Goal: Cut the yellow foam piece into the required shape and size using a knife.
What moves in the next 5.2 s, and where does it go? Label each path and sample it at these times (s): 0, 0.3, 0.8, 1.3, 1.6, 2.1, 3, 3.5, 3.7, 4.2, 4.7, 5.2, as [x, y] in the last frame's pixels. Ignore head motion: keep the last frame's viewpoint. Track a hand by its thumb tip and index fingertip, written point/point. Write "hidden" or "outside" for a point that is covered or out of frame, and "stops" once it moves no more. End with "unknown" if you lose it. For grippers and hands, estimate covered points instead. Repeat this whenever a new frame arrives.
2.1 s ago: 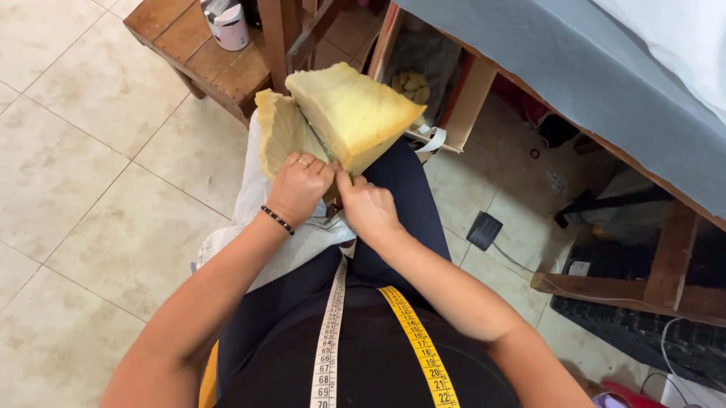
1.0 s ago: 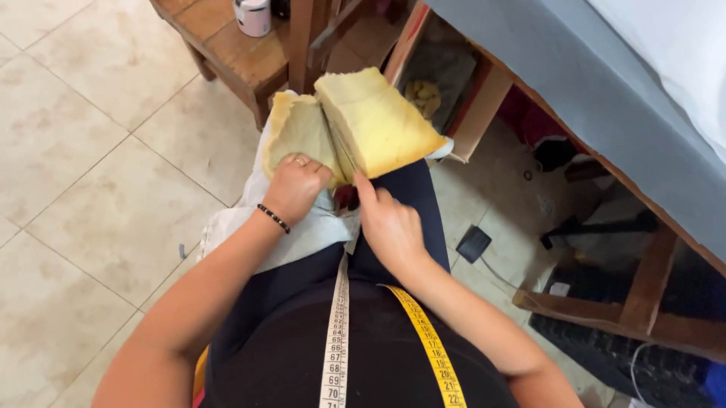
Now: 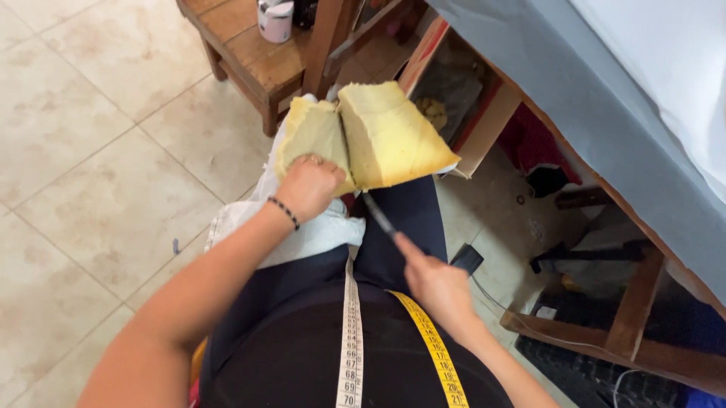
yellow foam piece: [363, 141] [367, 128] [369, 150] [362, 182] [368, 175] [365, 159] [307, 89] [305, 86] [301, 90] [303, 95] [313, 99] [309, 87]
kitchen knife: [382, 218] [392, 207] [349, 120] [359, 137] [392, 98] [386, 147] [362, 132] [347, 128] [335, 125] [311, 127] [354, 187] [332, 134]
left hand: [340, 194]/[336, 175] [342, 122]/[328, 111] [344, 135]/[322, 129] [353, 170]/[334, 159] [353, 163]/[342, 171] [359, 187]/[343, 193] [340, 166]/[321, 165] [342, 133]/[320, 151] [323, 139]/[318, 163] [317, 146]/[316, 166] [323, 151]/[322, 164] [323, 149]/[318, 173]
right hand: [412, 265]/[398, 235] [420, 247]/[413, 217] [385, 163]/[379, 148] [385, 175]/[382, 161] [418, 155]/[413, 121] [410, 196]/[411, 167] [380, 167]/[376, 148] [371, 157]/[357, 133] [361, 157]/[346, 135] [340, 158]/[320, 136] [385, 230]/[366, 204] [359, 173]/[342, 144]

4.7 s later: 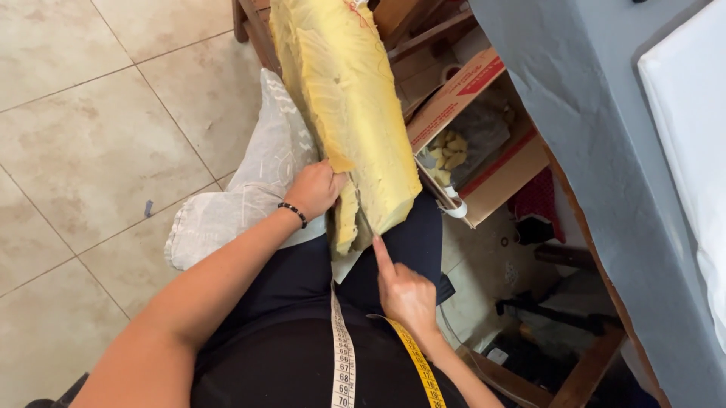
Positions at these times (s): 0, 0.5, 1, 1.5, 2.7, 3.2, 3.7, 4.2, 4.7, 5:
yellow foam piece: [346, 113] [347, 102] [347, 106] [348, 115] [346, 114] [348, 119] [346, 120] [342, 102] [345, 89] [346, 93]
kitchen knife: [366, 221] [362, 167] [347, 168] [362, 257] [350, 168] [346, 197] [355, 245] [364, 167] [313, 64] [331, 126]
left hand: [342, 170]/[337, 182] [344, 171]/[331, 194] [336, 172]/[328, 191] [330, 171]/[327, 182] [327, 184]/[331, 161] [326, 181]/[328, 163] [326, 179]/[337, 156] [336, 175]/[329, 142] [329, 150]/[321, 133] [331, 155]/[325, 137]
right hand: [387, 273]/[375, 243] [379, 214]/[370, 181] [362, 207]/[353, 176] [385, 293]/[371, 265] [364, 211]/[359, 179] [364, 246]/[348, 213] [371, 285]/[360, 251] [384, 230]/[376, 186] [330, 125]/[322, 87] [346, 179]/[336, 139]

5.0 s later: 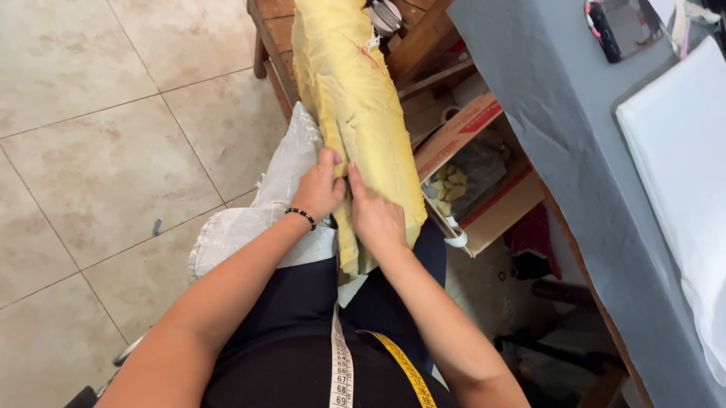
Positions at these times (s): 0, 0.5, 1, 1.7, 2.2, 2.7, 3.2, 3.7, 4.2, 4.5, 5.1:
kitchen knife: [346, 153] [365, 238] [331, 93] [353, 204] [392, 184] [372, 117] [339, 99] [348, 186] [392, 218] [351, 155] [350, 192]
left hand: [341, 179]/[337, 163] [335, 182]/[332, 167] [335, 171]/[334, 129] [339, 184]/[339, 153] [346, 163]/[331, 141] [338, 159]/[328, 172] [335, 157]/[328, 171] [336, 161]/[327, 173] [343, 161]/[324, 176] [337, 168]/[329, 176] [333, 168]/[324, 174]
right hand: [357, 201]/[350, 164] [389, 287]/[381, 250] [346, 147]/[338, 113] [368, 259]/[363, 221] [401, 240]/[404, 199] [379, 159]/[382, 141] [352, 154]/[348, 117] [366, 240]/[355, 202] [413, 276]/[404, 239] [361, 202]/[356, 161] [365, 245]/[357, 207]

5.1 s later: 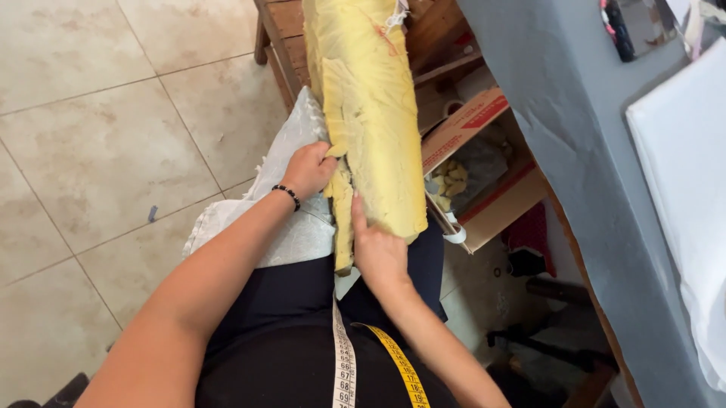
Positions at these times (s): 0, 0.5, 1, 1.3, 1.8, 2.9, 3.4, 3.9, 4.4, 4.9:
yellow foam piece: [368, 122] [376, 130] [369, 124] [386, 130] [442, 232] [354, 203] [353, 199] [357, 203] [357, 197] [363, 204]
kitchen knife: [352, 184] [369, 277] [423, 238] [460, 238] [542, 189] [347, 158] [382, 166] [401, 177] [400, 183] [379, 192]
left hand: [334, 159]/[325, 164] [338, 158]/[327, 163] [350, 182]/[343, 160] [364, 193]/[374, 166] [415, 226]/[414, 209] [338, 240]/[355, 230] [330, 214]/[328, 208] [350, 213]/[358, 181] [360, 211]/[352, 195] [360, 209]/[351, 197]
right hand: [365, 238]/[358, 199] [375, 318]/[383, 277] [396, 262]/[427, 239] [422, 246]/[460, 228] [536, 277]/[549, 237] [359, 191]/[363, 182] [382, 195]/[384, 181] [370, 203]/[399, 180] [397, 230]/[410, 201] [394, 238]/[398, 214]

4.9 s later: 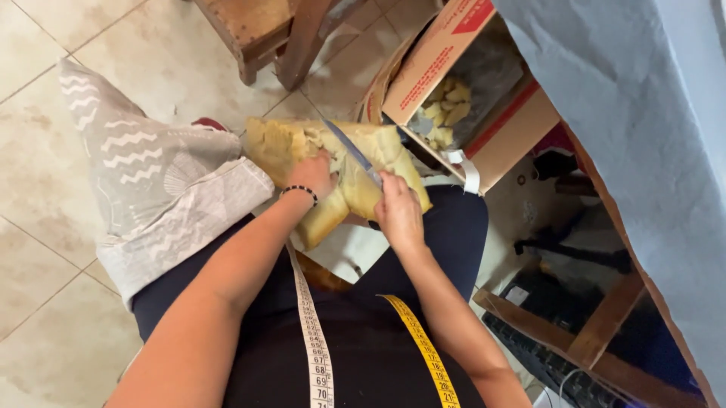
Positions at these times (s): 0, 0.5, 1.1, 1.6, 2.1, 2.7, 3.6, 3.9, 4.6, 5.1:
yellow foam piece: [338, 170] [346, 175] [349, 173] [350, 182] [350, 175] [357, 179] [349, 164] [352, 172] [352, 167] [348, 182]
kitchen knife: [354, 153] [341, 135] [320, 160] [326, 198] [375, 235] [346, 128] [326, 165] [330, 200] [350, 211] [310, 145]
left hand: [337, 176]/[325, 161] [321, 176]/[316, 159] [318, 173]/[315, 174] [308, 169]/[310, 172] [316, 172]/[313, 149] [325, 196]/[323, 186] [332, 197]/[329, 202] [327, 194]/[324, 203] [324, 185]/[319, 178] [311, 165]/[302, 163]
right hand: [382, 203]/[380, 174] [362, 195]/[370, 163] [339, 193]/[326, 169] [342, 236]/[332, 211] [399, 278]/[387, 247] [354, 163]/[353, 152] [344, 202]/[335, 178] [345, 234]/[335, 205] [368, 249]/[358, 216] [327, 168]/[319, 149]

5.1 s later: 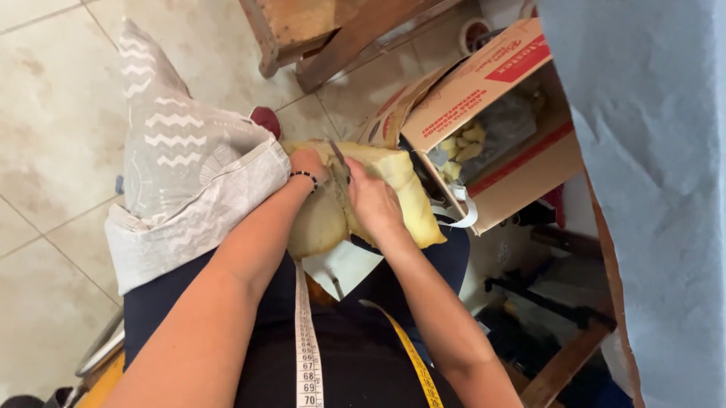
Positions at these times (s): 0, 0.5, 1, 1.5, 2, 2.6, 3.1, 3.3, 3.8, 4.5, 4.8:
yellow foam piece: [354, 195] [357, 202] [374, 215] [369, 174] [331, 136] [334, 124] [311, 113] [323, 112] [329, 109] [337, 100] [338, 106]
kitchen knife: [339, 156] [358, 164] [426, 182] [439, 275] [350, 287] [425, 139] [382, 138] [381, 145] [411, 145] [306, 20] [319, 97]
left hand: [322, 171]/[312, 167] [337, 171]/[322, 171] [356, 183]/[345, 183] [365, 204]/[365, 191] [312, 193]/[324, 184] [314, 193]/[316, 173] [291, 177]/[283, 165] [322, 151]/[290, 121] [296, 78]/[294, 94] [299, 72]/[294, 101] [297, 73]/[296, 102]
right hand: [352, 183]/[345, 162] [372, 203]/[368, 177] [443, 237]/[446, 209] [466, 347]/[463, 304] [376, 337]/[367, 312] [425, 200]/[427, 180] [386, 201]/[382, 178] [387, 207]/[384, 184] [404, 210]/[415, 167] [315, 108]/[312, 52] [330, 176]/[320, 128]

